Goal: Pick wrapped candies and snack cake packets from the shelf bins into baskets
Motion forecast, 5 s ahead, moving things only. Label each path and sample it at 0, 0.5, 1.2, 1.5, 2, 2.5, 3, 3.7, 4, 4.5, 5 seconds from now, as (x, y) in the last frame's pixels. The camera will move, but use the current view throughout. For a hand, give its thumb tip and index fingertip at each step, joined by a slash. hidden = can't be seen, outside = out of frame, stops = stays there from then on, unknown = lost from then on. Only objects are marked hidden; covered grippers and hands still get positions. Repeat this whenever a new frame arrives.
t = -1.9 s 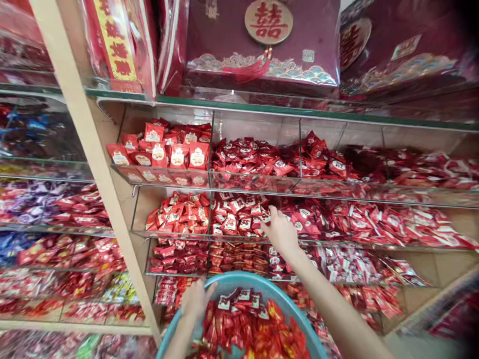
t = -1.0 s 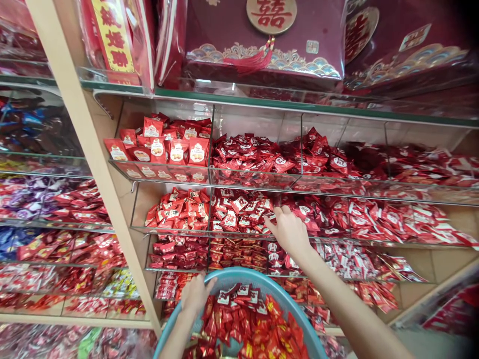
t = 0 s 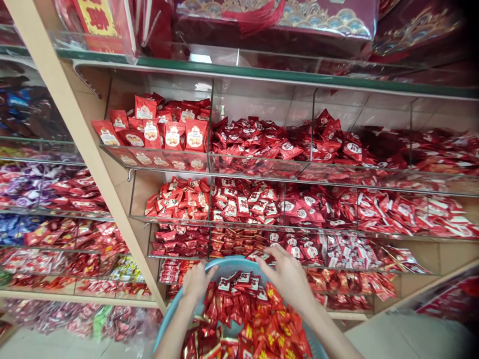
red candy packet with white label: (261, 257) (255, 281) (257, 282) (257, 282) (256, 281) (257, 282) hidden hidden hidden hidden hidden
red candy packet with white label: hidden hidden hidden (257, 211) (262, 215) (264, 220) (243, 272) (244, 277) (240, 277) hidden hidden
right hand: (261, 255)/(263, 254) (256, 275)/(261, 274) (255, 255)/(258, 259) (261, 213)/(261, 225) (263, 211)/(264, 215) (270, 239)/(269, 240) (248, 271)/(245, 273) (242, 262)/(241, 265) (242, 262)/(239, 261) (236, 286)/(232, 285) (234, 288)/(230, 280)

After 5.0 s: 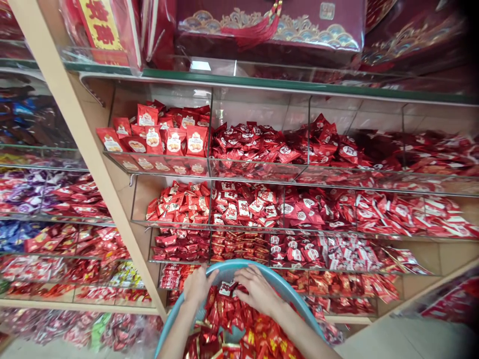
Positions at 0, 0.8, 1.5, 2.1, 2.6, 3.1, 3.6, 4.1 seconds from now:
red candy packet with white label: (256, 205) (255, 205) (265, 196) (232, 281) (228, 284) hidden hidden hidden
red candy packet with white label: hidden hidden hidden (247, 213) (247, 213) (247, 213) (247, 215) (246, 226)
right hand: (235, 291)/(231, 284) (255, 212)/(253, 199) (271, 203)/(266, 201) (230, 278)/(227, 283) (225, 292)/(229, 292) (241, 228)/(242, 219) (245, 222)/(242, 226) (260, 226)/(257, 229)

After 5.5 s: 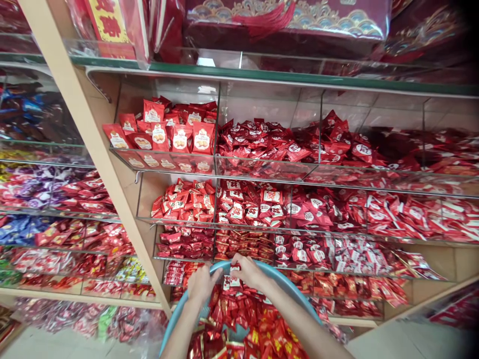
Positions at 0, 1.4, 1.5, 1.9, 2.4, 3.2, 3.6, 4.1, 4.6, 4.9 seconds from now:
red candy packet with white label: (271, 197) (271, 197) (271, 197) (271, 197) (270, 197) (272, 195) (273, 246) (273, 262) (264, 270) (263, 278)
right hand: (234, 273)/(232, 266) (251, 236)/(250, 236) (265, 222)/(263, 219) (272, 217)/(272, 214) (276, 209)/(270, 204) (281, 202)/(274, 189) (276, 249)/(273, 232) (273, 265)/(274, 255) (264, 272)/(262, 262) (264, 282)/(256, 269)

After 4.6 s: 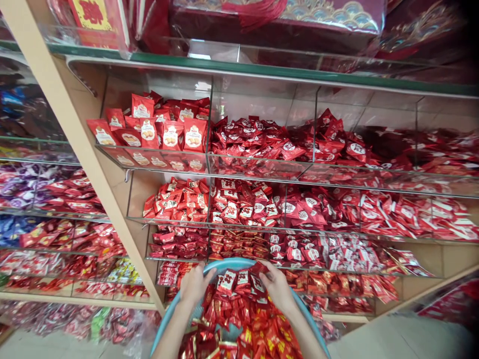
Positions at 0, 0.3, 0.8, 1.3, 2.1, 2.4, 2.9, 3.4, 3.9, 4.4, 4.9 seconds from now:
blue plastic basket of candies: (239, 319) (239, 319) (238, 314) (238, 311) (239, 308) (238, 308) (238, 307) (237, 303) (238, 311) (239, 314) (238, 322)
red candy packet with white label: hidden hidden hidden hidden hidden hidden hidden hidden (277, 201) (272, 208) (238, 279)
right hand: (258, 272)/(256, 261) (258, 282)/(250, 269) (254, 278)/(252, 267) (270, 224)/(265, 222) (268, 216)/(263, 220) (276, 216)/(271, 216) (319, 218)/(316, 216) (301, 198)/(298, 191) (277, 216)/(273, 209) (279, 209)/(276, 207) (246, 264)/(246, 275)

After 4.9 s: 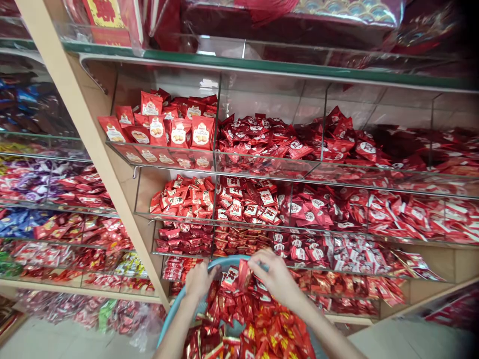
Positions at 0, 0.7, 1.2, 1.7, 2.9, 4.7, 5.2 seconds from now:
blue plastic basket of candies: (242, 317) (244, 319) (244, 320) (245, 321) hidden (248, 322) (250, 323)
red candy packet with white label: (243, 275) (257, 264) (247, 275) hidden hidden hidden hidden
right hand: (251, 261)/(251, 271) (265, 258)/(263, 264) (248, 272)/(243, 270) (233, 286)/(228, 284) (210, 291)/(204, 288) (237, 265)/(233, 264) (209, 304)/(206, 307)

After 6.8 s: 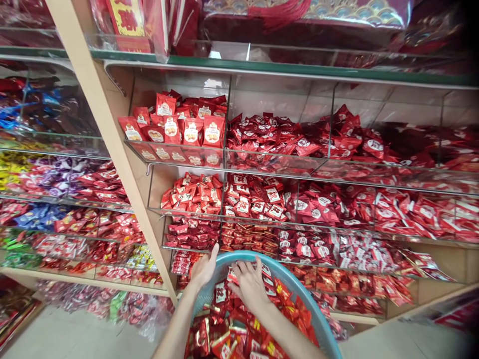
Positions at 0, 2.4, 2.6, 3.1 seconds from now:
blue plastic basket of candies: hidden hidden (255, 313) (248, 306)
right hand: (230, 282)/(231, 267) (218, 283)/(219, 274) (244, 259)/(238, 254) (280, 221)/(283, 211)

